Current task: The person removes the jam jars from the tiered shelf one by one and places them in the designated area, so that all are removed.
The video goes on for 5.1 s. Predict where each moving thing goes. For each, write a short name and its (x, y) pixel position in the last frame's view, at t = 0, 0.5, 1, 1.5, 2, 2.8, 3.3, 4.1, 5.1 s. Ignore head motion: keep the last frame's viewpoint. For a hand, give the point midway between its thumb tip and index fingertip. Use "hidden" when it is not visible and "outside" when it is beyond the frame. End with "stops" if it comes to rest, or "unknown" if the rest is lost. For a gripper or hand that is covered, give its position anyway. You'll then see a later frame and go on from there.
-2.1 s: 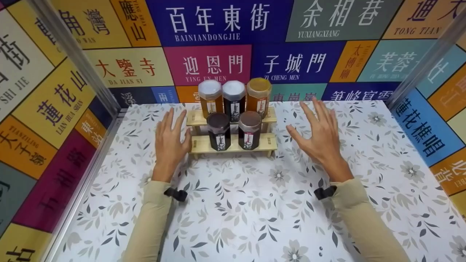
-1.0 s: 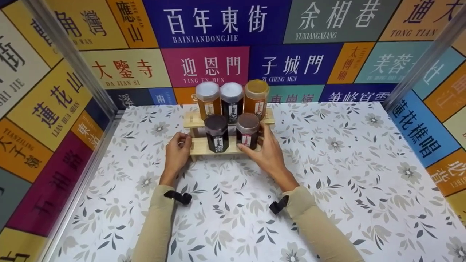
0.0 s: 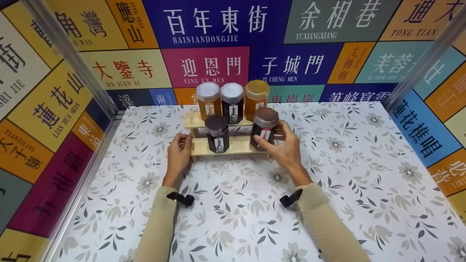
dark red jam jar with brownish lid: (264, 128) (295, 116) (289, 128) (285, 120) stops
dark purple jam jar with dark lid: (218, 134) (218, 134) (218, 134) (218, 134) (218, 134) (218, 134) (218, 134) (225, 136) (278, 134)
right hand: (269, 126) (300, 114) (294, 125) (291, 117) (288, 117) (275, 112) (234, 129) (230, 136) (282, 133)

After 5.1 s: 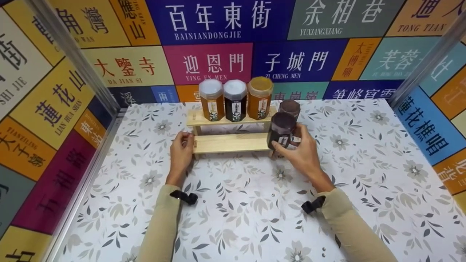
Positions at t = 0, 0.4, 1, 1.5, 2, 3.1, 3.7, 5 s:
dark purple jam jar with dark lid: (281, 132) (297, 131) (310, 125) (310, 118) stops
amber jam jar with yellow lid: (259, 98) (259, 98) (259, 98) (259, 98) (259, 98) (259, 98) (260, 100) (339, 108)
right hand: (286, 131) (304, 129) (316, 125) (315, 119) (317, 120) (270, 99) (267, 100) (342, 107)

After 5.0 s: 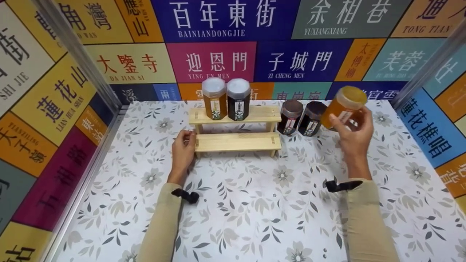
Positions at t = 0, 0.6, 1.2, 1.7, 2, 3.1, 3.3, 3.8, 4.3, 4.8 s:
amber jam jar with yellow lid: (343, 108) (338, 124) stops
black jam jar with white lid: (238, 99) (238, 99) (238, 99) (238, 99) (238, 99) (238, 99) (238, 100) (240, 101) (255, 109) (287, 114)
right hand: (346, 107) (343, 120) (341, 120) (351, 112) (342, 105) (250, 104) (245, 101) (246, 102) (261, 109) (291, 114)

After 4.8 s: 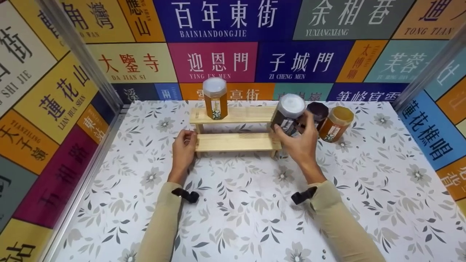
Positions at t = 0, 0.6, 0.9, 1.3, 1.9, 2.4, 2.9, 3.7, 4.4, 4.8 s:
black jam jar with white lid: (288, 115) (304, 129) (301, 135) stops
right hand: (292, 115) (308, 128) (306, 134) (306, 134) (307, 133) (308, 132) (308, 115) (236, 110) (222, 101) (223, 103)

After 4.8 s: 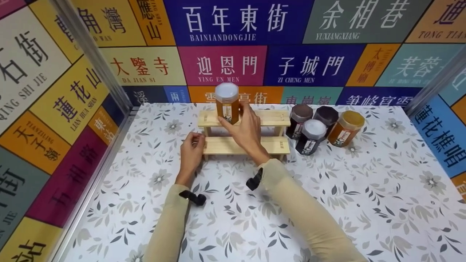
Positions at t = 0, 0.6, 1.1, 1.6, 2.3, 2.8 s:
amber jam jar with white lid: (227, 103) (243, 112) (277, 115) (322, 113) (349, 128) (335, 142)
right hand: (232, 107) (248, 112) (281, 115) (326, 111) (353, 127) (341, 139)

